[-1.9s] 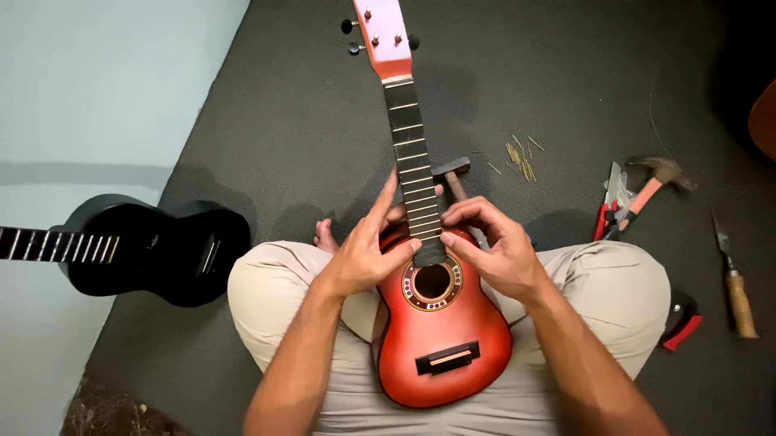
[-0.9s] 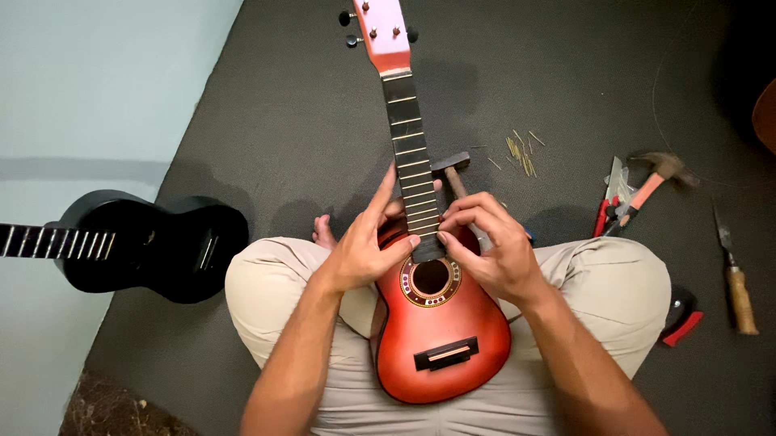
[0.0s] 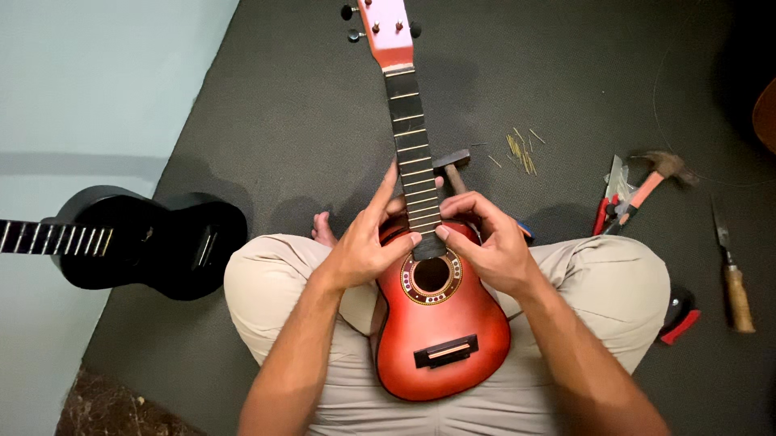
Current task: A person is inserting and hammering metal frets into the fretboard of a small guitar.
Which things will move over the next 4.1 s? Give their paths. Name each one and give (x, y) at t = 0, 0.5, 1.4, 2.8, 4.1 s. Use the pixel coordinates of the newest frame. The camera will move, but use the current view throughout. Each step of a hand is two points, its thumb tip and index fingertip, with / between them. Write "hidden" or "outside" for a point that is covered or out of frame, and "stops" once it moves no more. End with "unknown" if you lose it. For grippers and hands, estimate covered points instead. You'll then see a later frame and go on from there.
wooden-handled cross-peen hammer: (457, 182) (457, 182) (457, 182) (457, 182) (529, 243)
left hand: (429, 240)/(408, 154) (428, 240)/(407, 154) (431, 243)/(406, 156) (433, 242)/(406, 173) (419, 233)/(417, 177)
right hand: (442, 230)/(443, 215) (442, 230)/(445, 214) (438, 230)/(445, 216) (438, 228)/(443, 215) (525, 277)/(510, 261)

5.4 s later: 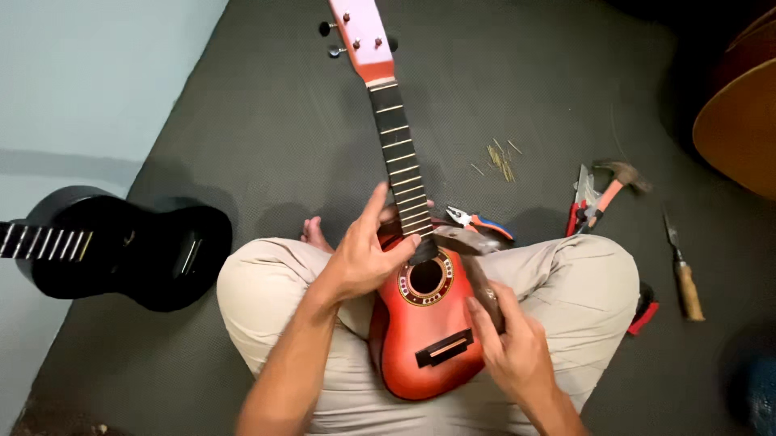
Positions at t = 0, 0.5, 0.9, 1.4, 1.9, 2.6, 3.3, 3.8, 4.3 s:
small red guitar: (417, 230) (414, 225) (411, 243) (414, 282) (418, 270) (414, 271) (425, 268) (422, 264) (417, 258)
wooden-handled cross-peen hammer: (478, 279) (533, 276) (516, 286) (518, 287) (505, 285) (492, 293) (502, 306) (494, 319) (495, 320)
left hand: (416, 238)/(398, 179) (402, 211)/(383, 169) (405, 222)/(381, 185) (405, 270)/(429, 251) (423, 244)/(430, 231) (417, 248)/(430, 247) (410, 241)/(427, 252) (416, 244)/(432, 252) (421, 246)/(433, 251)
right hand: (473, 308)/(481, 288) (496, 308)/(512, 312) (483, 324)/(492, 314) (482, 321)/(490, 314) (464, 323)/(480, 315) (453, 334)/(455, 313) (485, 334)/(482, 333) (492, 352)/(473, 329) (491, 352)/(470, 328)

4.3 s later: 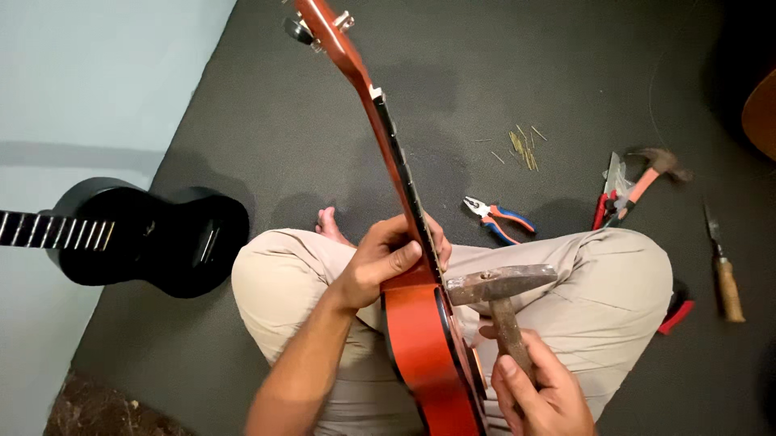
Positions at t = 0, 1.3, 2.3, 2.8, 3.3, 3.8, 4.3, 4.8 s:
small red guitar: (417, 259) (426, 263) (422, 262) (421, 262) (425, 269) (421, 269) (427, 271) (426, 275)
wooden-handled cross-peen hammer: (507, 325) (500, 318) (500, 315) (501, 314) (489, 316) (518, 315) (498, 318) (542, 305)
left hand: (420, 247)/(436, 251) (419, 253)/(431, 248) (422, 254)/(436, 250) (421, 252)/(435, 249) (417, 253)/(429, 251) (413, 254)/(425, 252) (414, 259)/(429, 252) (408, 260)/(427, 253)
right hand: (502, 357)/(481, 330) (496, 339)/(478, 331) (498, 338)/(478, 344) (501, 337)/(483, 342) (489, 338)/(475, 348) (511, 335)/(502, 348) (493, 338)/(492, 350) (518, 320)/(520, 332)

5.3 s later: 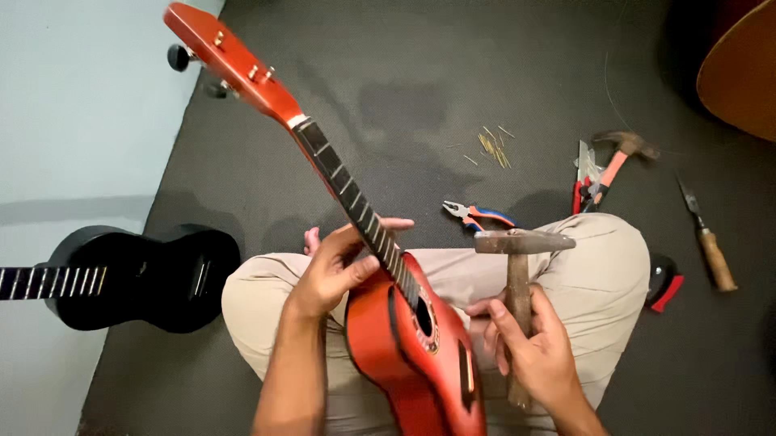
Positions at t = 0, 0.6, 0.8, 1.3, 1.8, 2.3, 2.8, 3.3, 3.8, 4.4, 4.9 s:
small red guitar: (400, 276) (405, 257) (406, 259) (407, 265) (419, 278) (419, 273) (419, 273) (418, 276) (414, 267) (448, 252) (429, 267)
wooden-handled cross-peen hammer: (519, 291) (534, 287) (537, 287) (534, 287) (529, 278) (525, 275) (522, 273) (517, 276) (532, 276) (494, 182) (463, 205)
left hand: (378, 257)/(404, 235) (398, 260)/(409, 215) (397, 261)/(410, 219) (396, 268)/(412, 226) (407, 283)/(426, 242) (416, 278)/(432, 234) (415, 278)/(431, 234) (415, 272)/(423, 243) (407, 253)/(422, 217) (463, 246)/(451, 201) (431, 248)/(421, 208)
right hand: (496, 303)/(496, 314) (520, 300)/(526, 318) (522, 299)/(524, 313) (521, 300)/(524, 315) (508, 304)/(524, 304) (502, 301)/(520, 298) (502, 299)/(518, 296) (504, 297)/(521, 299) (532, 285)/(540, 287) (495, 210)/(492, 175) (525, 147)/(521, 134)

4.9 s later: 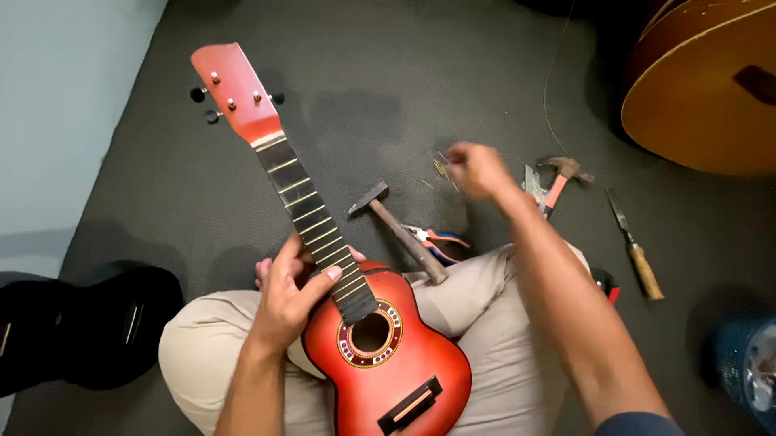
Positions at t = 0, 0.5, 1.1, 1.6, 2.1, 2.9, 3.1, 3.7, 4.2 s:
thin brass fret wire: hidden hidden (439, 151) (424, 190) (357, 283) (356, 284) (363, 264) (355, 285) (435, 148)
left hand: (349, 272)/(341, 232) (337, 264)/(340, 244) (354, 256)/(344, 232) (369, 279)/(341, 222) (370, 304)/(348, 218) (372, 298)/(344, 223) (371, 297)/(344, 227) (382, 296)/(341, 224) (368, 301)/(346, 231)
right hand: (450, 169)/(446, 157) (458, 157)/(457, 156) (445, 159)/(447, 158) (432, 193)/(427, 183) (382, 276)/(370, 280) (378, 277)/(364, 283) (383, 271)/(371, 266) (367, 281)/(367, 277) (451, 151)/(452, 149)

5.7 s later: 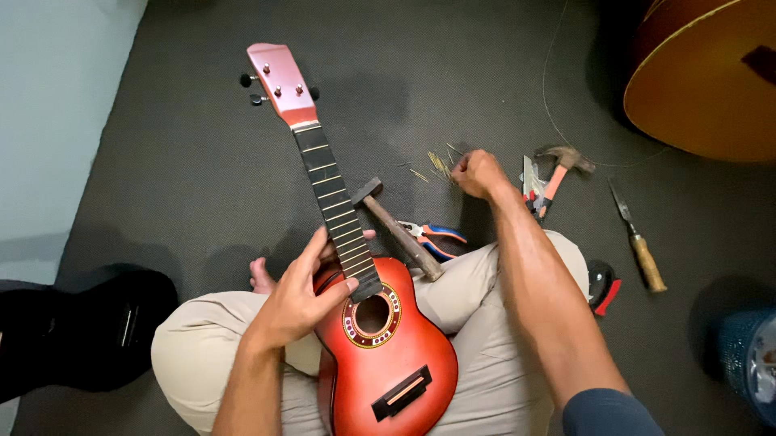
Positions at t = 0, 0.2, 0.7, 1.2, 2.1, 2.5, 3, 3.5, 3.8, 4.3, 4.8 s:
thin brass fret wire: hidden hidden hidden hidden (452, 163) (394, 224) (365, 271) stops
left hand: (384, 286)/(349, 219) (384, 287)/(351, 220) (381, 284)/(349, 216) (377, 286)/(357, 221) (387, 286)/(352, 211) (376, 282)/(352, 210) (366, 288)/(348, 207) (376, 286)/(352, 208) stops
right hand: (457, 173)/(458, 175) (460, 172)/(460, 172) (456, 170)/(456, 162) (456, 180)/(456, 175) (459, 172)/(457, 166) (409, 229)/(400, 223) (388, 264)/(376, 265) (388, 268)/(380, 263) (387, 270)/(381, 265) (384, 267)/(383, 257) (380, 266)/(379, 254)

